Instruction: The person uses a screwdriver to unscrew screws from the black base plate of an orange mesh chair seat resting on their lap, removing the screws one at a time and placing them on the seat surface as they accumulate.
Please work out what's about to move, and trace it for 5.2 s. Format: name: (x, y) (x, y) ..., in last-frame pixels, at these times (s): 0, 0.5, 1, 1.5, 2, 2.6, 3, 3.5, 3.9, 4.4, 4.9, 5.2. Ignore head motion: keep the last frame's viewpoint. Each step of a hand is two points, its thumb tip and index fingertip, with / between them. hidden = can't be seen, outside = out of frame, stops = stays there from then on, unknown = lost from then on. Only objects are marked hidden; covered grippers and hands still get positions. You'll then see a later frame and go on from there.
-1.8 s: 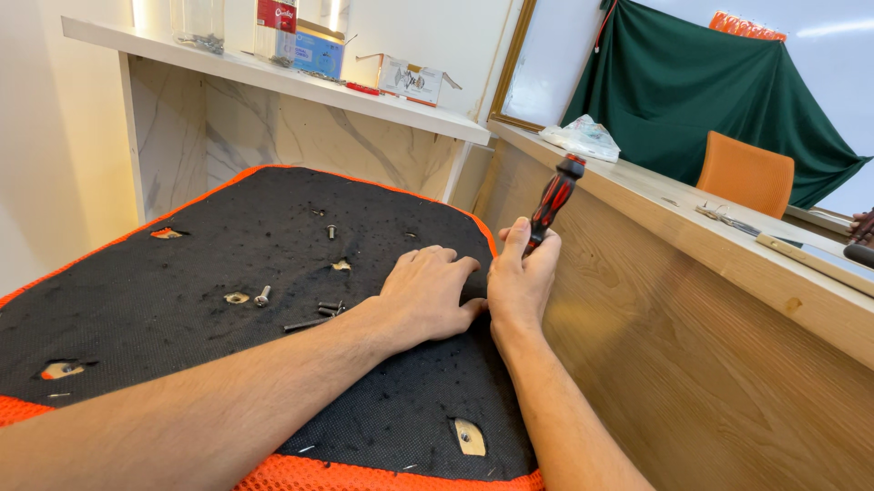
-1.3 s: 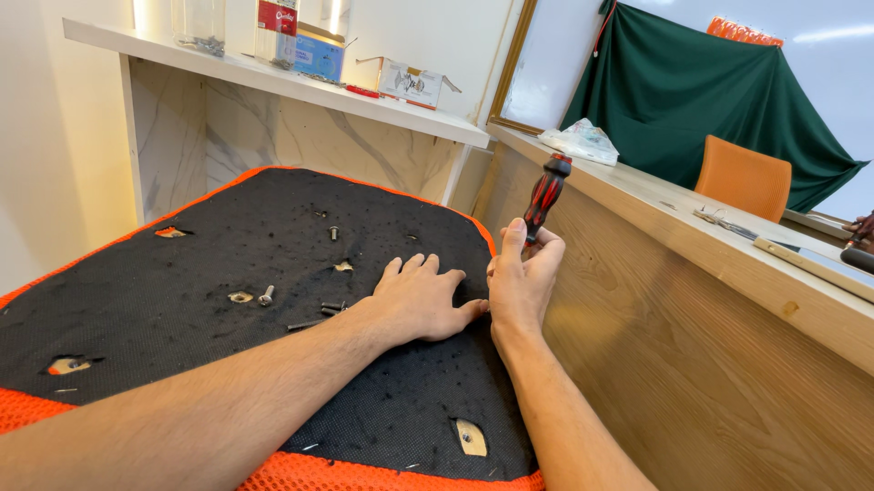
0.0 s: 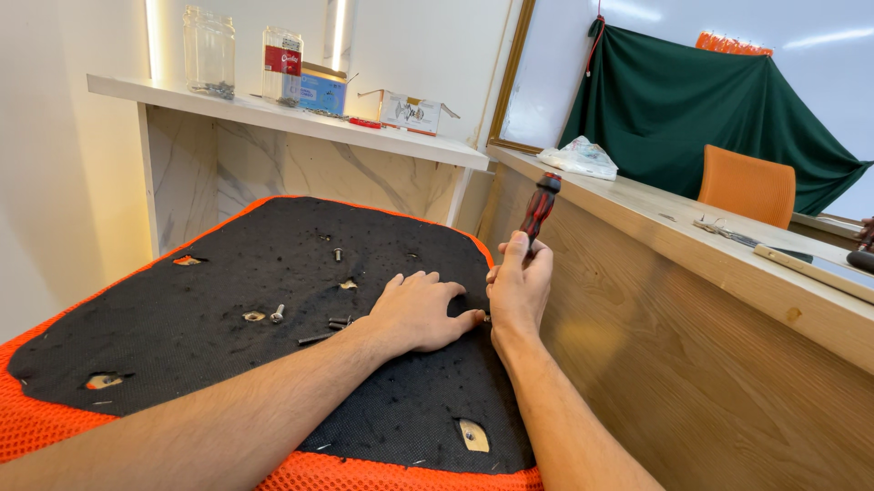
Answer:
red and black screwdriver: (533, 224) (531, 227) (530, 226) (523, 226) (534, 236) (533, 233) (520, 225) (519, 224) (529, 225) (522, 226) (537, 228) (567, 245)
right hand: (520, 236)/(514, 241) (520, 238)/(513, 248) (518, 234)/(516, 246) (513, 233)/(515, 243) (513, 237)/(515, 245) (509, 237)/(508, 245) (524, 238)/(503, 239) (510, 234)/(508, 241) (529, 237)/(506, 233) (527, 236)/(503, 236) (544, 233)/(514, 233) (553, 242)/(538, 243)

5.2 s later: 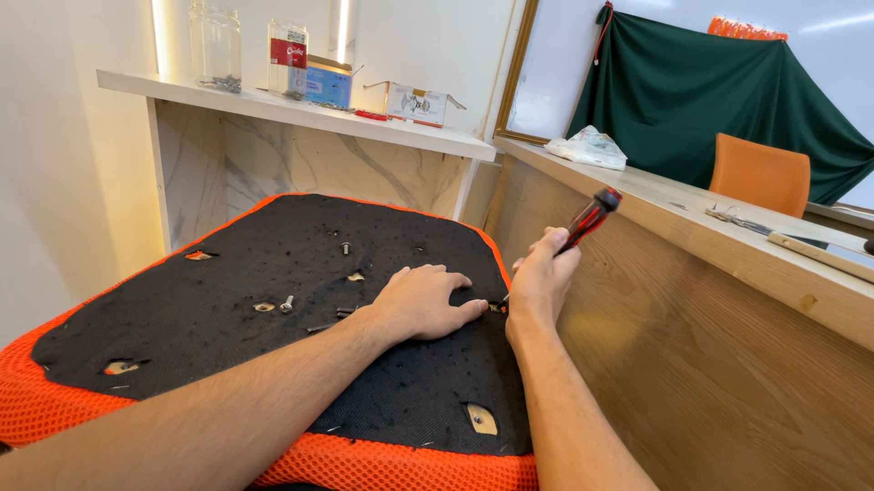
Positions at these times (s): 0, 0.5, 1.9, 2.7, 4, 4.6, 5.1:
red and black screwdriver: (575, 235) (558, 229) (553, 238) (528, 222) (547, 213) (558, 225) (553, 218)
right hand: (560, 231)/(545, 233) (539, 231)/(529, 233) (536, 227)/(534, 233) (535, 227)/(517, 227) (550, 220)/(528, 213) (548, 221)/(545, 225) (541, 206)/(531, 221)

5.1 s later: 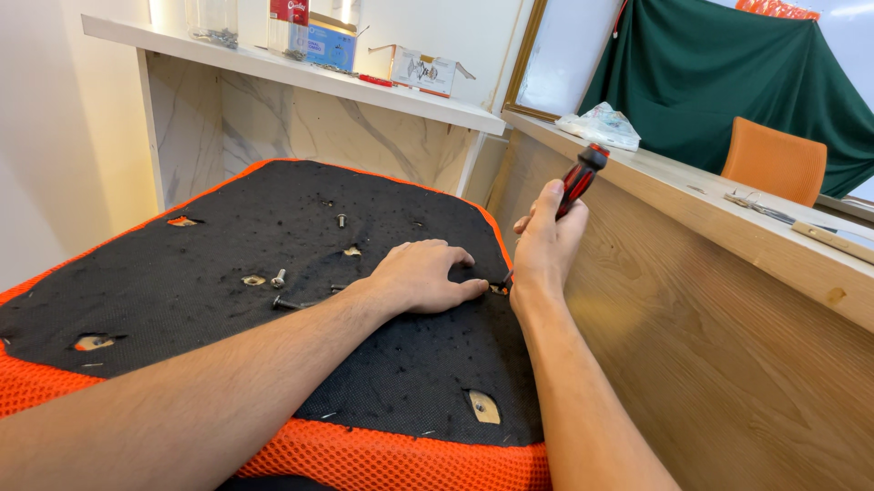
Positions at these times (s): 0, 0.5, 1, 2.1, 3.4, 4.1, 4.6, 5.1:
red and black screwdriver: (568, 196) (570, 179) (575, 196) (587, 202) (580, 215) (587, 216) (580, 212) (583, 201)
right hand: (557, 183)/(544, 198) (566, 189)/(544, 192) (590, 196)/(556, 190) (592, 206)/(570, 196) (597, 210)/(573, 200) (578, 199)/(566, 210) (566, 198)/(561, 205) (584, 202)/(562, 199)

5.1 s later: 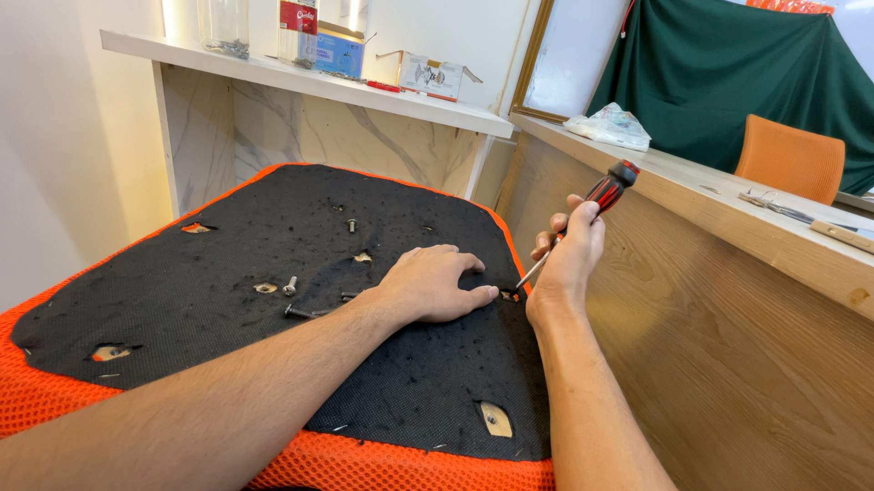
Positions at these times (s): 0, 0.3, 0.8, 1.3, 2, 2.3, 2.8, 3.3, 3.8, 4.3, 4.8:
red and black screwdriver: (590, 203) (586, 212) (570, 197) (581, 210) (578, 198) (572, 193) (577, 196) (583, 202) (586, 209) (580, 209) (576, 208)
right hand: (591, 204)/(569, 202) (579, 209)/(579, 206) (572, 193)/(559, 197) (607, 201)/(572, 194) (571, 195)/(561, 205) (573, 195)/(552, 194) (574, 195)/(564, 199) (573, 196)/(568, 204) (578, 199)/(560, 200) (602, 204)/(564, 193) (593, 208)/(561, 199)

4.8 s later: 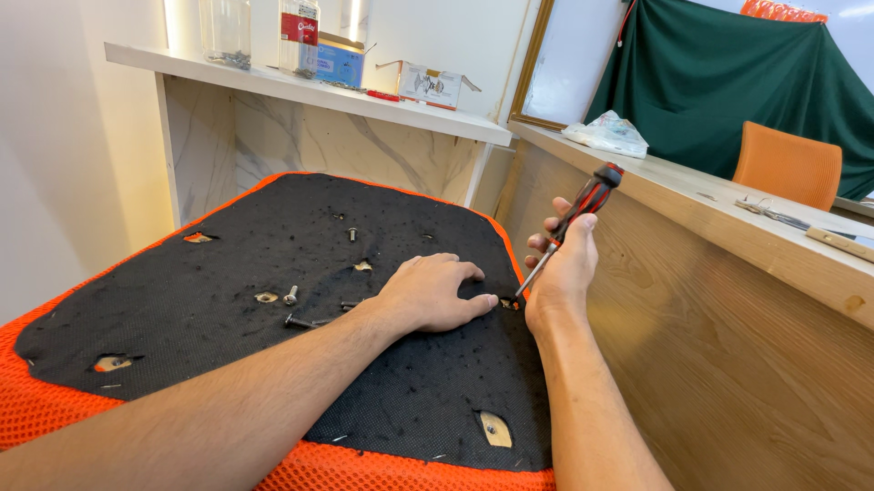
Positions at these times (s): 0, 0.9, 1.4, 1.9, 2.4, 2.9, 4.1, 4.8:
red and black screwdriver: (574, 215) (558, 208) (567, 203) (569, 209) (587, 216) (572, 215) (540, 203) (549, 194)
right hand: (590, 215)/(559, 206) (571, 208)/(543, 200) (566, 204)/(554, 206) (559, 206)/(561, 211) (588, 213)/(566, 210) (596, 211)/(557, 202) (527, 200)/(523, 204) (546, 199)/(530, 200)

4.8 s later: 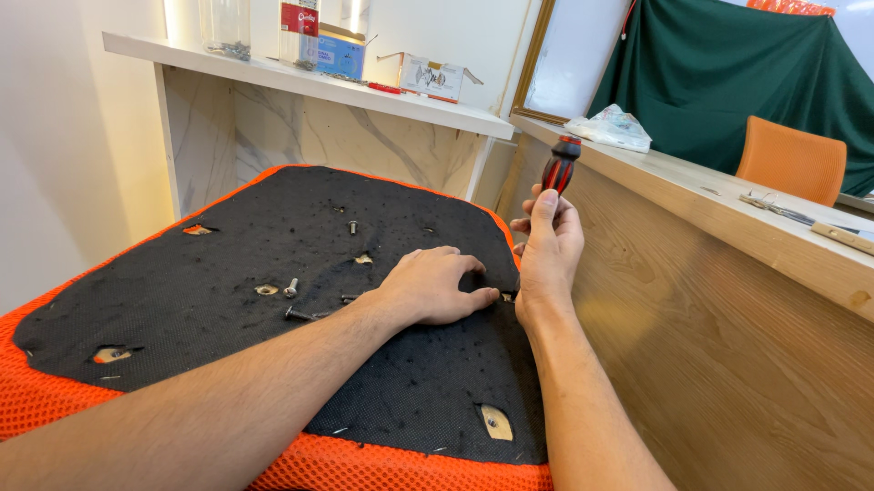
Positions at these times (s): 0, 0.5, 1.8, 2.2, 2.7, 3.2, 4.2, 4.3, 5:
left hand: (494, 298)/(475, 273) (493, 298)/(475, 273) (492, 299)/(474, 273) (492, 299)/(474, 274) (493, 307)/(487, 287) (492, 307)/(502, 294) stops

